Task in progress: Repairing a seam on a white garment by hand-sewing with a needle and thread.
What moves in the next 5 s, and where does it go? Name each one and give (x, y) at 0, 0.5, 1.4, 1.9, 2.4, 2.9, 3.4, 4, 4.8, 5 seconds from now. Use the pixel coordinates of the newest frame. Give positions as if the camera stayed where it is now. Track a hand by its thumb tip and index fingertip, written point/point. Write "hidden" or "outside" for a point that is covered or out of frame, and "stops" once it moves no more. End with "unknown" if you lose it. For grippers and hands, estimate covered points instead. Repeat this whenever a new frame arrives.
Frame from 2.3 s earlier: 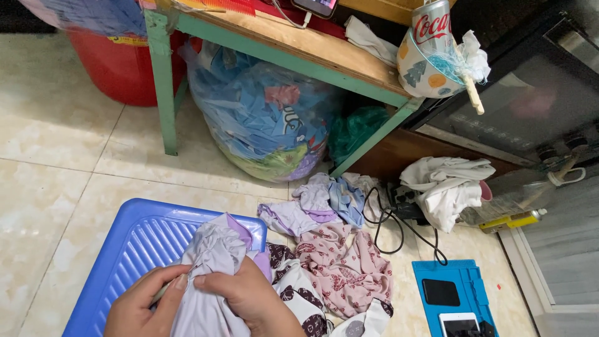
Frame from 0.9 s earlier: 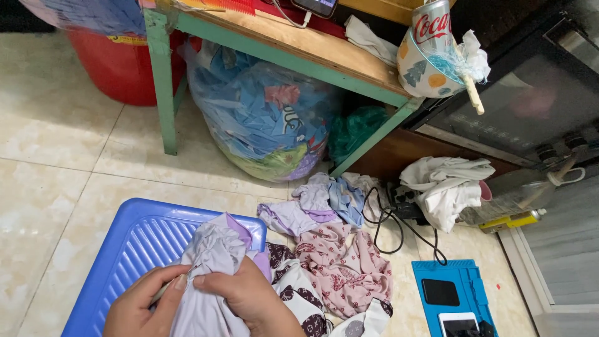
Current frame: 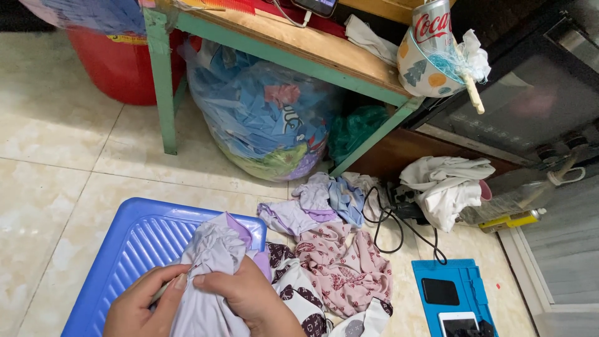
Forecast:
pale lavender-white garment: (212, 272) (211, 272) (211, 272) (211, 272) (211, 271) (212, 271) (212, 272) (204, 292) stops
needle tool with cream handle: (161, 290) (161, 289) (162, 290) (162, 290) (161, 290) (161, 290) (161, 291) (175, 287) (175, 291) (180, 291)
left hand: (180, 281)/(190, 270) (179, 280)/(191, 270) (180, 280)/(192, 270) (180, 280)/(190, 269) (177, 279)/(191, 271) (178, 278)/(191, 270) (176, 278)/(191, 271) (162, 291)/(172, 281) (159, 297)/(170, 286) (167, 298)/(176, 286)

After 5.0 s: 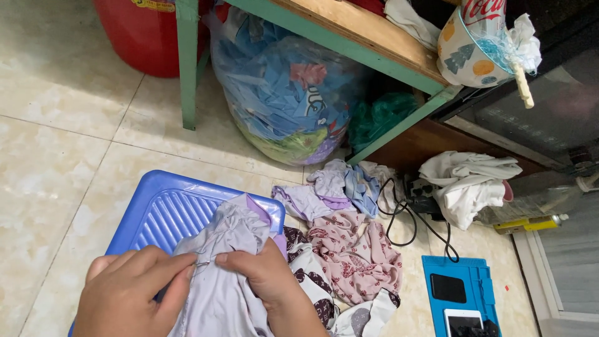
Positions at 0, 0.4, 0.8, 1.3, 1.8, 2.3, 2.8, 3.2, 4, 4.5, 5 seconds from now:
needle tool with cream handle: (197, 265) (200, 279) (194, 263) (202, 285) (195, 260) (196, 262) (196, 262) (196, 261) (202, 260) (212, 269) (208, 268)
left hand: (185, 270)/(194, 259) (186, 290)/(198, 281) (178, 266)/(188, 258) (193, 287)/(203, 278) (183, 263)/(191, 257) (183, 263)/(190, 258) (183, 263)/(191, 257) (183, 264)/(192, 259) (191, 265)/(200, 260) (202, 268)/(209, 263) (198, 263)/(201, 260)

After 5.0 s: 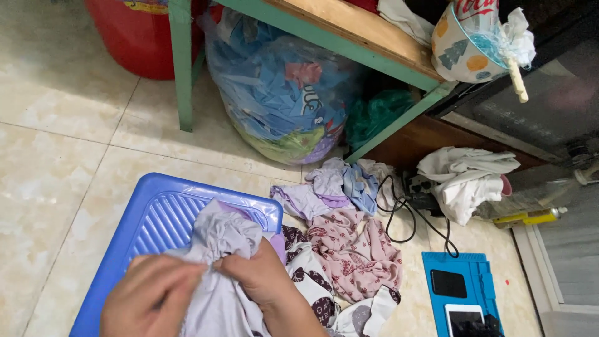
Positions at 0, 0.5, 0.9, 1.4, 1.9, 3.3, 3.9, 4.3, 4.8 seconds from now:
needle tool with cream handle: (206, 269) (164, 247) (184, 281) (170, 263) (163, 271) (192, 268) (205, 293) (197, 267) (197, 266)
left hand: (195, 264)/(199, 261) (191, 249)/(191, 244) (205, 278)/(179, 294) (196, 254)/(196, 266) (190, 254)/(185, 264) (178, 272)/(187, 262) (194, 299)/(207, 293) (182, 269)/(190, 263) (184, 268)/(192, 261)
right hand: (217, 263)/(211, 235) (217, 264)/(213, 237) (229, 239)/(228, 230) (199, 279)/(199, 256) (201, 277)/(200, 243) (220, 256)/(216, 230) stops

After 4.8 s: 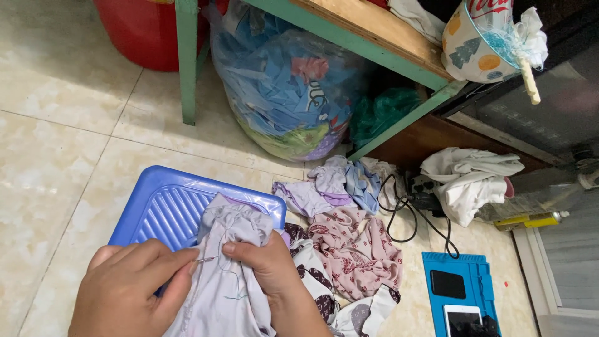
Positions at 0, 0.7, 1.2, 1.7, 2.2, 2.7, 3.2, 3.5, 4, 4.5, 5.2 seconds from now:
needle tool with cream handle: (200, 261) (198, 260) (196, 259) (197, 261) (195, 261) (212, 293) (197, 260) (196, 260) (196, 259) (197, 259) hidden
left hand: (187, 263)/(194, 256) (199, 320)/(189, 331) (183, 264)/(193, 255) (182, 264)/(191, 256) (182, 264)/(189, 258) (198, 308)/(211, 307) (184, 263)/(191, 258) (183, 261)/(189, 256) outside (184, 261)/(189, 258) outside/(193, 333)

